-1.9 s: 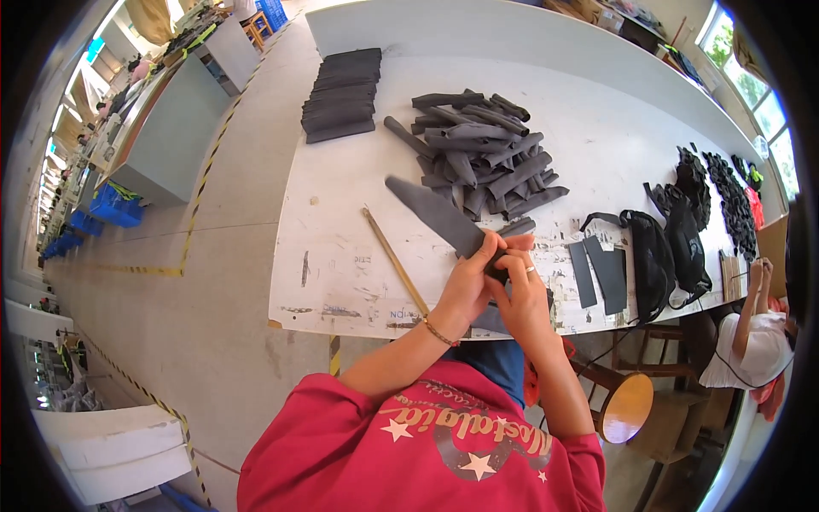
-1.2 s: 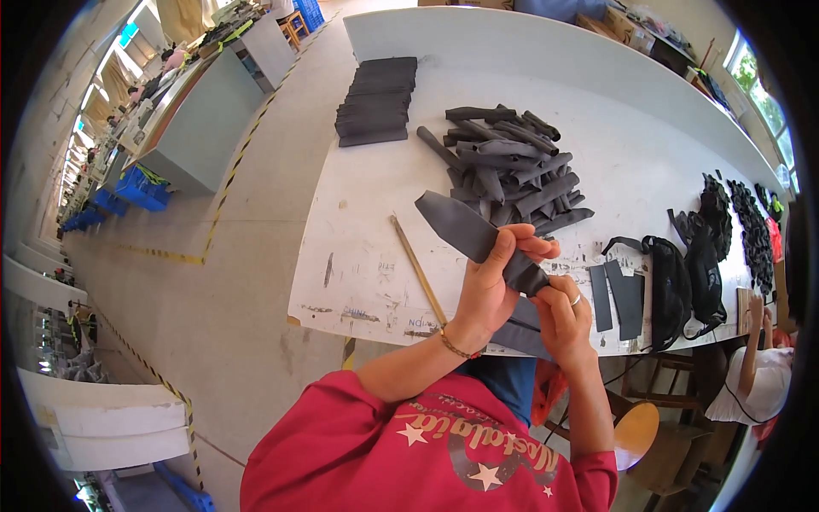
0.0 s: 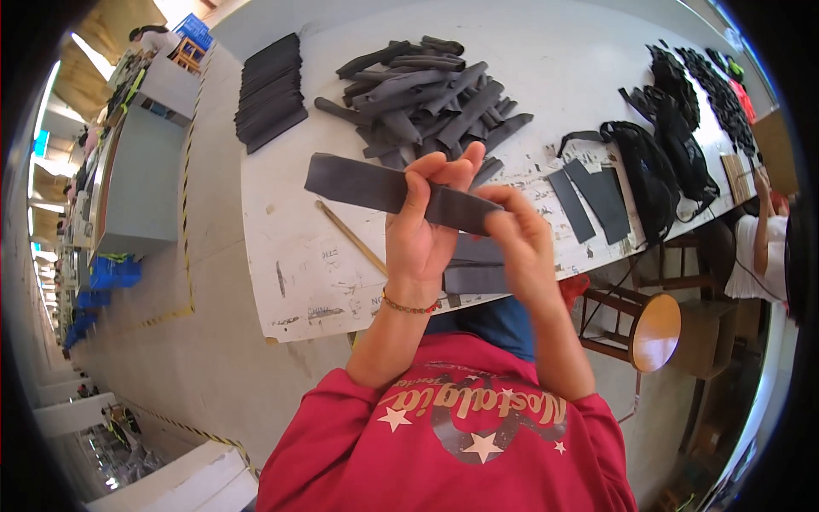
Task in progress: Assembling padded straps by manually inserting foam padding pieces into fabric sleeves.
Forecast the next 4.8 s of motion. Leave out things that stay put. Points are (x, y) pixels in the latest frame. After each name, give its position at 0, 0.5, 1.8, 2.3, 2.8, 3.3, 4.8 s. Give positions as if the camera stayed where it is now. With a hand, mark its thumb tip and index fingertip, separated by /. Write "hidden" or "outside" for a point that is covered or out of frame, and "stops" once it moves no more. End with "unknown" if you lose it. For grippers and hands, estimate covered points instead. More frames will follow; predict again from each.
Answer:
gray fabric sleeve: (402, 193) (443, 219) (485, 251) (485, 251) (485, 251) (485, 251) hidden
gray fabric sleeve: (485, 174) (485, 174) (468, 185) (414, 180) (406, 187) (422, 191) (380, 197)
black foam padding strip: (571, 205) (571, 205) (562, 202) (566, 198) (493, 240) (520, 228) (460, 241)
left hand: (397, 176)/(432, 153) (387, 198)/(398, 188) (449, 197)/(440, 191) (417, 191)/(413, 174) (421, 174)/(431, 171) (435, 180)/(451, 179) (432, 189)/(451, 182)
right hand: (480, 217)/(479, 204) (502, 229)/(504, 225) (565, 215)/(565, 211) (572, 214)/(583, 206) (496, 254)/(497, 223) (517, 230)/(509, 208) (469, 247)/(472, 228)

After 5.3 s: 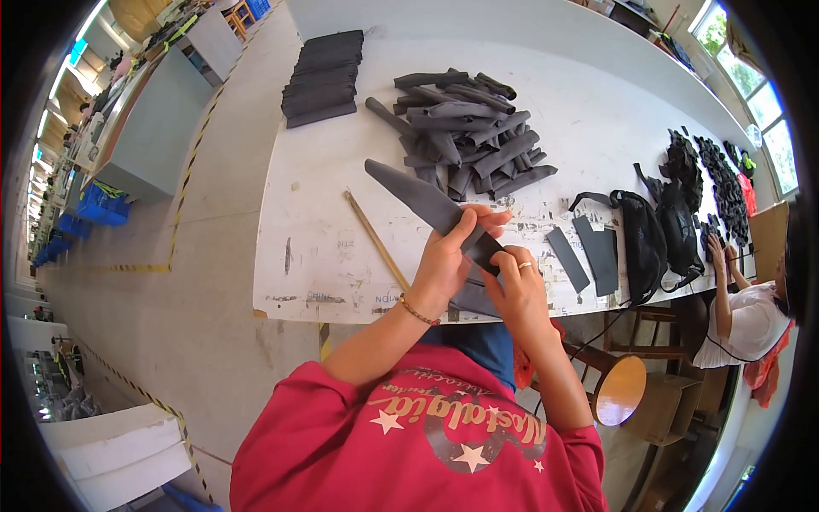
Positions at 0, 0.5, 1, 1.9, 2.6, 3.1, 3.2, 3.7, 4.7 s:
gray fabric sleeve: (422, 201) (435, 208) (430, 213) (444, 211) (451, 216) (448, 218) (446, 218) (436, 214) (479, 261)
left hand: (466, 206)/(483, 205) (473, 204)/(497, 202) (470, 215)/(494, 214) (457, 202)/(486, 189) (451, 221)/(457, 212) (459, 220)/(471, 204) (456, 218)/(469, 204) (447, 204)/(466, 193) (444, 225)/(448, 211)
right hand: (490, 274)/(498, 257) (499, 259)/(503, 250) (487, 262)/(488, 252) (506, 237)/(504, 232) (496, 246)/(503, 241) (485, 244)/(492, 241) (482, 248)/(490, 242) (478, 248)/(481, 256) (525, 276)/(524, 279)

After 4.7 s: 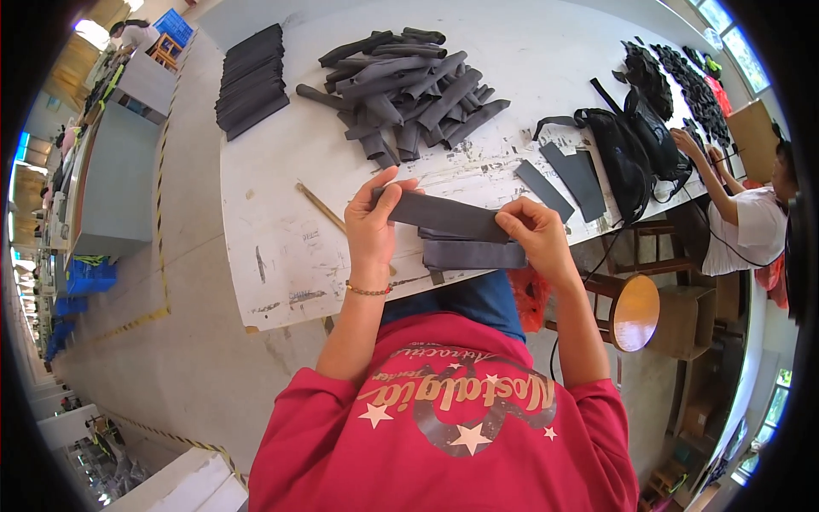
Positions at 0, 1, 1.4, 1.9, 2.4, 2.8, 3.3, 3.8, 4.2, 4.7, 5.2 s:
gray fabric sleeve: (444, 215) (468, 224) (468, 224) (468, 224) (468, 224) hidden hidden hidden hidden hidden hidden
gray fabric sleeve: hidden hidden hidden (385, 136) (386, 170) (414, 170) (385, 165) (382, 169) (384, 166) (399, 167) (395, 161)
gray fabric sleeve: (450, 97) (450, 97) (450, 97) (440, 133) (493, 153) stops
black foam padding strip: (544, 191) (538, 182) (530, 185) (539, 176) (499, 195) (454, 202) (490, 190) (463, 192) (473, 190) (492, 195) (492, 191)
left hand: (397, 187)/(398, 172) (364, 109)/(361, 113) (375, 106)/(372, 113) (369, 158)/(370, 146) (365, 163)/(356, 158) (403, 154)/(407, 150) (407, 163)/(404, 154) (396, 157)/(397, 153) (386, 154)/(398, 155) (405, 154)/(412, 158) (408, 155)/(407, 154)
right hand: (500, 218)/(500, 221) (541, 202)/(548, 189) (541, 202)/(541, 195) (536, 189)/(551, 184) (494, 213)/(505, 186) (446, 208)/(443, 183) (450, 197)/(467, 180) (443, 186)/(445, 184) (469, 213)/(478, 171) (460, 200)/(458, 175) (467, 199)/(460, 168)

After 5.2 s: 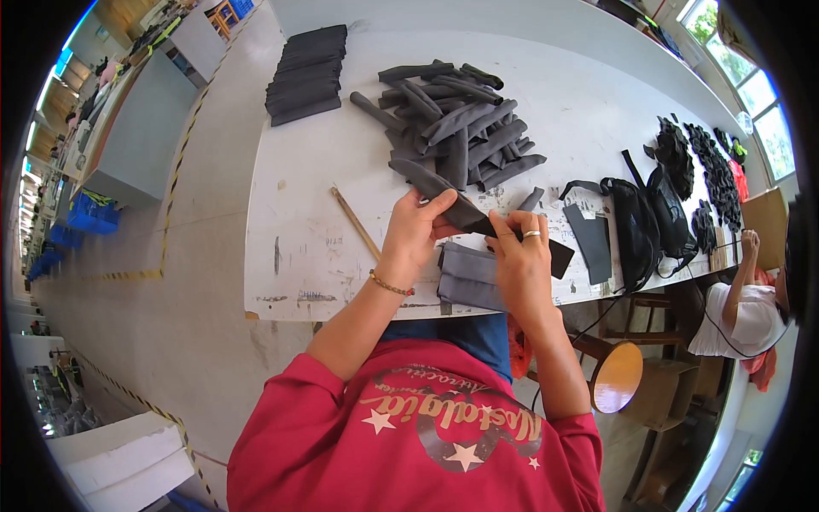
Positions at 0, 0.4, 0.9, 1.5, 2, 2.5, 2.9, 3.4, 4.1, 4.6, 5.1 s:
gray fabric sleeve: (435, 192) (440, 193) (405, 179) (407, 191) (412, 193) (429, 199) (426, 198) (420, 194) (438, 216) (469, 220) (484, 294)
black foam padding strip: (521, 242) (526, 237) (498, 231) (476, 231) hidden hidden hidden hidden hidden hidden hidden
left hand: (449, 190)/(447, 189) (451, 188)/(451, 189) (455, 195)/(441, 184) (458, 195)/(474, 197) (459, 199)/(472, 198) (446, 189)/(467, 179) (446, 189)/(464, 178) (432, 184)/(454, 168) (380, 183)/(395, 176) (413, 185)/(427, 196) (460, 267)/(450, 265)
right hand: (494, 243)/(495, 214) (498, 244)/(490, 212) (482, 238)/(490, 201) (463, 244)/(473, 229) (470, 247)/(478, 235) (487, 244)/(492, 240) (481, 244)/(485, 238) (468, 237)/(472, 227) (490, 225)/(495, 226) (522, 223)/(523, 226) (523, 300)/(534, 290)

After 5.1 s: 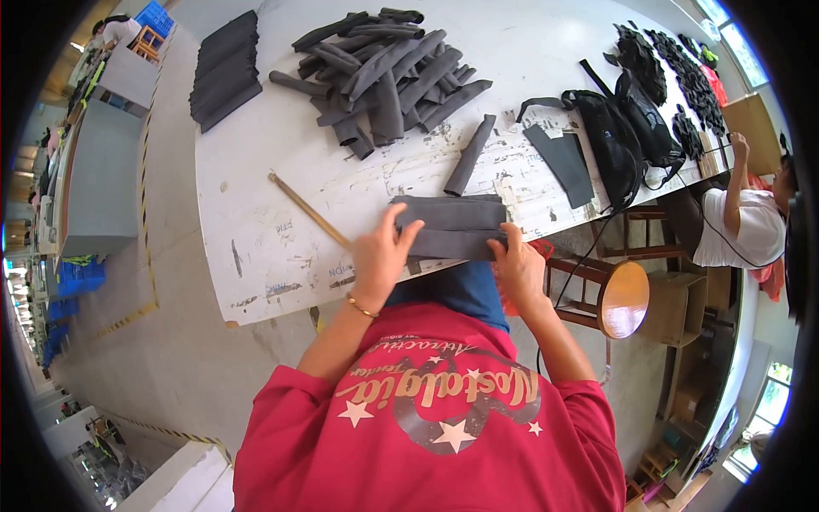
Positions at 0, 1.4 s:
gray fabric sleeve: (470, 155) (369, 142)
black foam padding strip: (555, 164) (456, 197)
left hand: (415, 221)/(405, 221) (381, 138)/(383, 134)
right hand: (496, 240)/(506, 227) (462, 214)/(468, 181)

